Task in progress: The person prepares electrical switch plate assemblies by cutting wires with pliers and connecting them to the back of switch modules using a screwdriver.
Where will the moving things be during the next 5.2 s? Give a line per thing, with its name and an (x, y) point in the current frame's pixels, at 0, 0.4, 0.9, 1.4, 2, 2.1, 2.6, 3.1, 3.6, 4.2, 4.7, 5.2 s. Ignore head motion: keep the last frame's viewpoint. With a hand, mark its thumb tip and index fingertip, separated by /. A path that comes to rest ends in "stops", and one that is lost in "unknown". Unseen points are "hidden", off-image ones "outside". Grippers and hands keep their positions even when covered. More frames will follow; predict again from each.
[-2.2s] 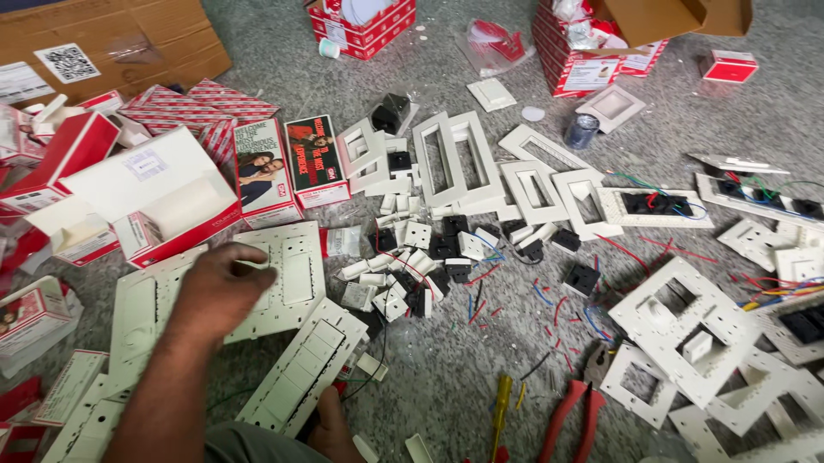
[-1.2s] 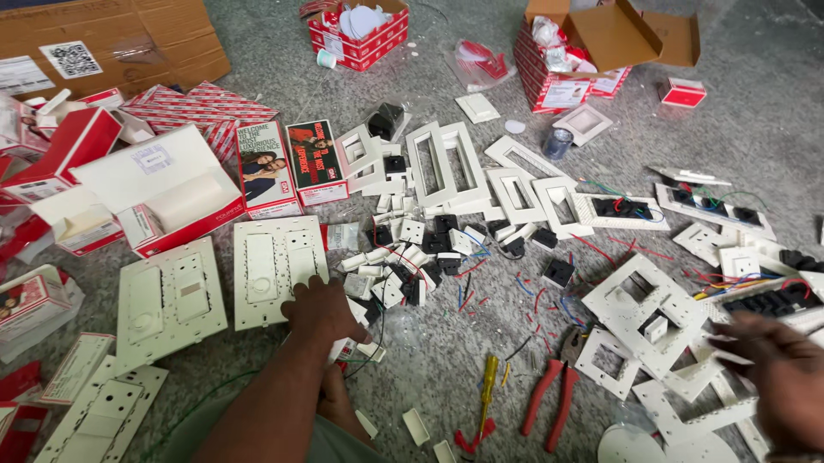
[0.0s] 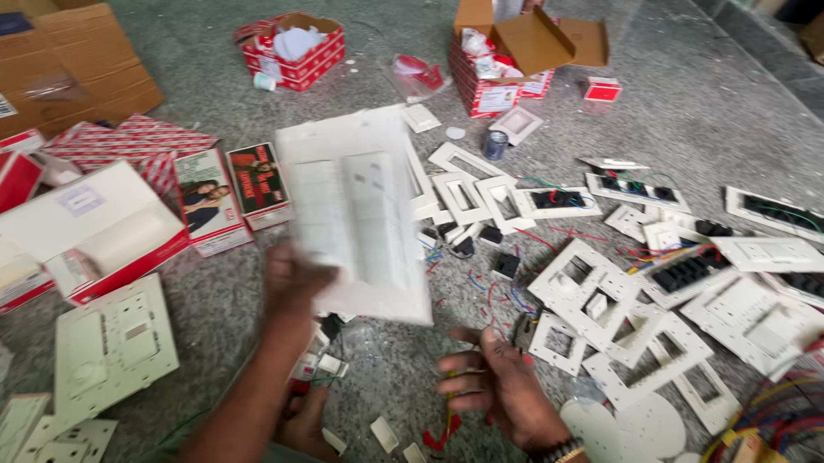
white two-row switch plate: (354, 216) (464, 315) (401, 300) (435, 336) (443, 340) (443, 340) (443, 340) (443, 337) stops
thin black wire: hidden hidden hidden hidden hidden hidden (347, 375) (416, 320) (395, 322) (399, 321) stops
left hand: (338, 269)/(320, 235) (390, 285)/(414, 282) (340, 294)/(345, 298) (376, 312)/(377, 315) (344, 293)/(336, 290) (349, 296)/(342, 293) (367, 309)/(366, 302) (409, 331)/(416, 334) (393, 326)/(400, 326) (404, 330)/(399, 328) (406, 328)/(404, 325) (410, 321)/(407, 320)
right hand: (493, 331)/(454, 334) (503, 332)/(520, 313) (484, 363)/(483, 356) (439, 433)/(438, 424) (439, 410)/(442, 405) (462, 372)/(466, 372) (491, 365)/(508, 335) (482, 350)/(488, 333) (484, 362)/(495, 346) (486, 359)/(503, 351) (520, 375)/(524, 368) (519, 368)/(529, 367)

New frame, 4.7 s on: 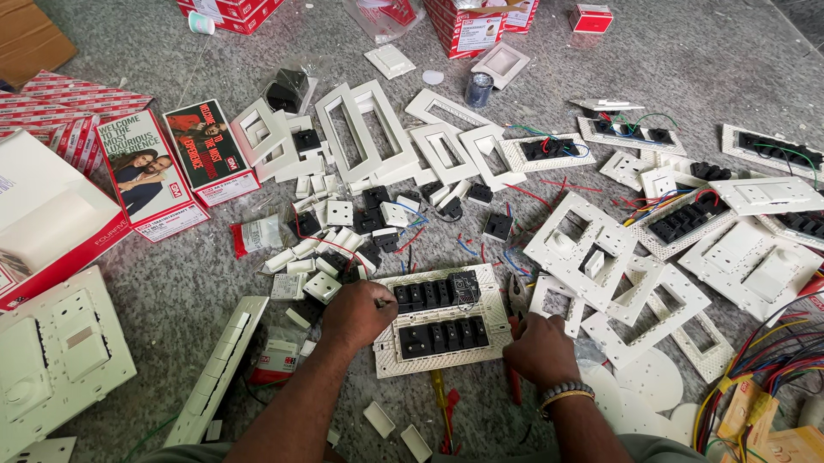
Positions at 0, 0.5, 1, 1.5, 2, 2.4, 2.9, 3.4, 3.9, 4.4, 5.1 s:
red-handled pliers: (518, 327) (521, 328) (461, 335) (478, 319) (490, 324) (477, 331) (520, 323) (542, 325) stops
thin black wire: (386, 302) (389, 296) (410, 266) (417, 283) (423, 292) (420, 291) (427, 294) (461, 307) (392, 282) (342, 267) (299, 281)
left hand: (394, 308)/(391, 305) (398, 300)/(395, 299) (415, 266)/(413, 266) (433, 282)/(429, 284) (460, 302)/(433, 295) (459, 303)/(409, 297) (441, 298)/(437, 306) (452, 310)/(459, 325) (367, 285)/(366, 284) (309, 268)/(314, 269) (267, 304)/(271, 287)
right hand: (518, 349)/(522, 341) (517, 343)/(527, 339) (470, 390)/(444, 349) (462, 371)/(454, 347) (475, 374)/(459, 347) (465, 374)/(449, 345) (511, 320)/(520, 303) (498, 308)/(494, 307) (562, 279)/(554, 285) (586, 275)/(578, 280) (521, 299)/(515, 301)

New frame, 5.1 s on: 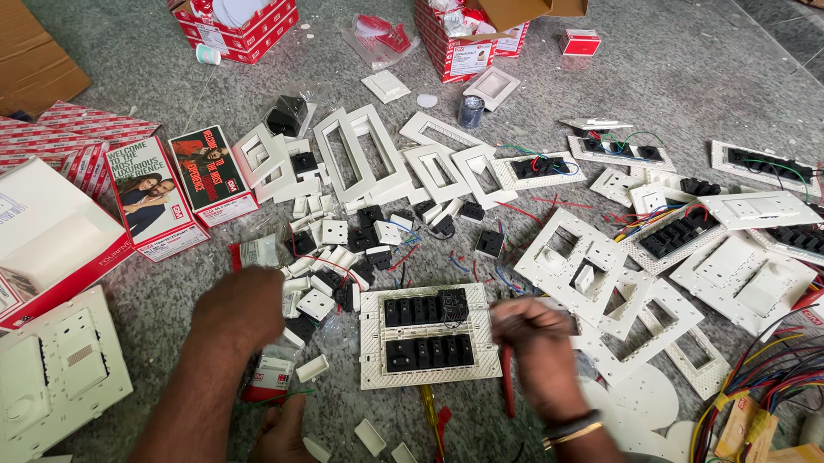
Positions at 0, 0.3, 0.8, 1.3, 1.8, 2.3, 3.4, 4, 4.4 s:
thin black wire: (290, 302) (436, 342) (441, 340) (436, 340) (434, 339) (389, 326) (300, 362) (302, 357) (314, 363)
left hand: (259, 325)/(264, 308) (438, 357)/(433, 345) (436, 345)/(428, 336) (418, 342)/(417, 345) (414, 350)/(414, 346) (385, 331)/(383, 332) (382, 326)/(381, 323) (390, 330)/(392, 328) (413, 333)/(417, 330)
right hand: (507, 314)/(502, 316) (445, 344)/(440, 351) (460, 339)/(455, 348) (460, 337)/(451, 344) (464, 334)/(458, 347) (452, 346)/(458, 361) (453, 358)/(461, 364) (456, 347)/(459, 347) (455, 337)/(455, 329)

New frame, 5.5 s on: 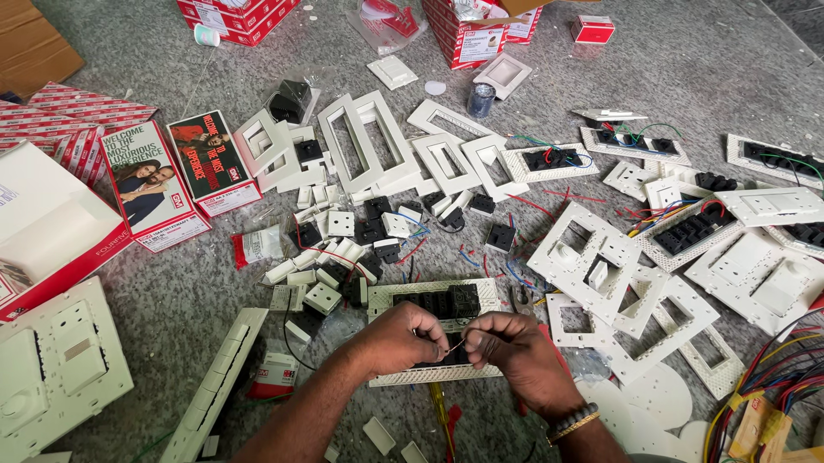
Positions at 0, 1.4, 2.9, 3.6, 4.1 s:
yellow screwdriver: (438, 403) (439, 411) (457, 290) (441, 290) (433, 291)
left hand: (441, 358)/(443, 353) (374, 348)/(377, 348) (379, 323)/(386, 311) (387, 333)/(390, 326) (393, 326)/(395, 325)
right hand: (474, 335)/(468, 339) (450, 402)/(453, 380) (458, 297)/(462, 259) (445, 296)/(457, 268) (436, 296)/(447, 271)

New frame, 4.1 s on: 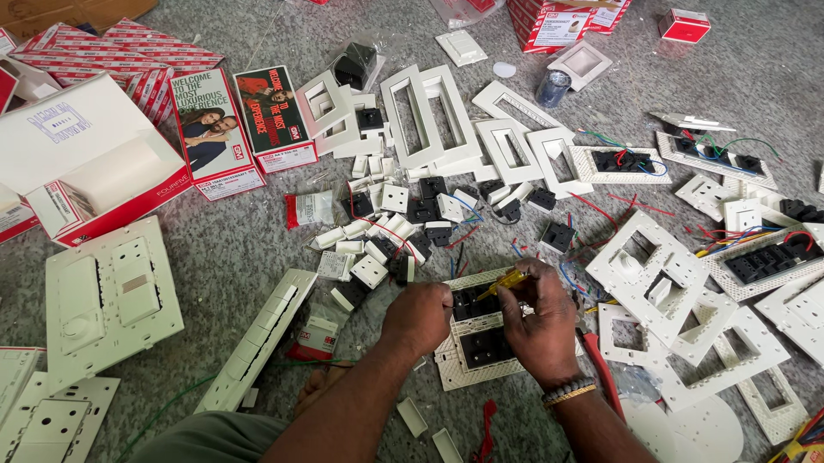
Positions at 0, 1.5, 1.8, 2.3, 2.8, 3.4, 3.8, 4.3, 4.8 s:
yellow screwdriver: (505, 283) (485, 290) (486, 289) (485, 290) (497, 292) (485, 289) (484, 287) (473, 291) (491, 283)
left hand: (445, 311)/(447, 310) (447, 311)/(447, 311) (446, 313)/(447, 312) (445, 313)/(447, 313) (446, 311)/(447, 312) (447, 311)/(447, 313) (445, 312)/(448, 312) (452, 316)/(449, 301) (455, 320)/(460, 296)
right hand: (502, 289)/(518, 266) (494, 292)/(483, 257) (494, 288)/(484, 257) (488, 292)/(483, 257) (490, 294)/(487, 263) (483, 295)/(482, 268) (482, 290)/(474, 261) (471, 296)/(480, 279) (488, 294)/(492, 273)

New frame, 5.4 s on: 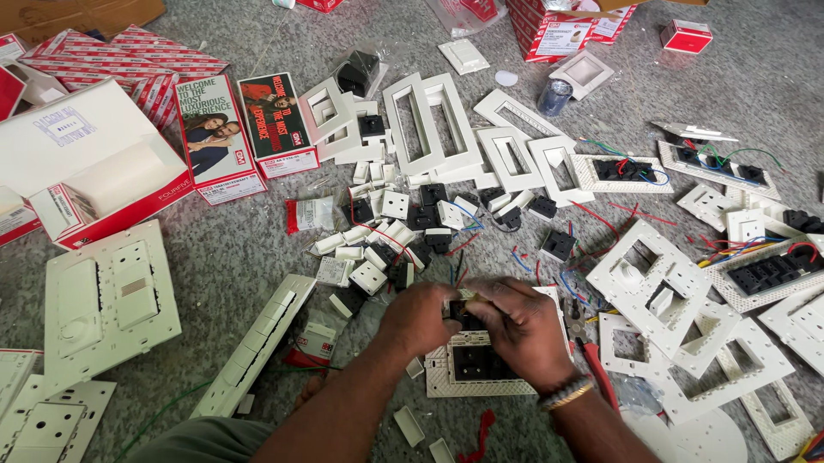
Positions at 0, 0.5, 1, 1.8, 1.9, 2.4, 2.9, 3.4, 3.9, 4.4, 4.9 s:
yellow screwdriver: (469, 297) (470, 289) (481, 350) (472, 296) (472, 298) (483, 293) (472, 296) (478, 293) (459, 304) stops
left hand: (457, 327)/(457, 296) (468, 308)/(462, 299) (443, 320)/(459, 301) (475, 315)/(474, 297) (476, 318)/(476, 292) (477, 313)/(471, 296) (480, 311)/(478, 301) (463, 331)/(468, 298) (460, 325)/(460, 301) stops
right hand: (470, 305)/(468, 283) (476, 300)/(474, 261) (505, 291)/(489, 274) (480, 301)/(466, 276) (481, 303)/(462, 284) (474, 302)/(476, 282) (480, 305)/(476, 283) (467, 300)/(483, 293) (468, 307)/(464, 281) (477, 309)/(455, 281) (465, 306)/(455, 273)

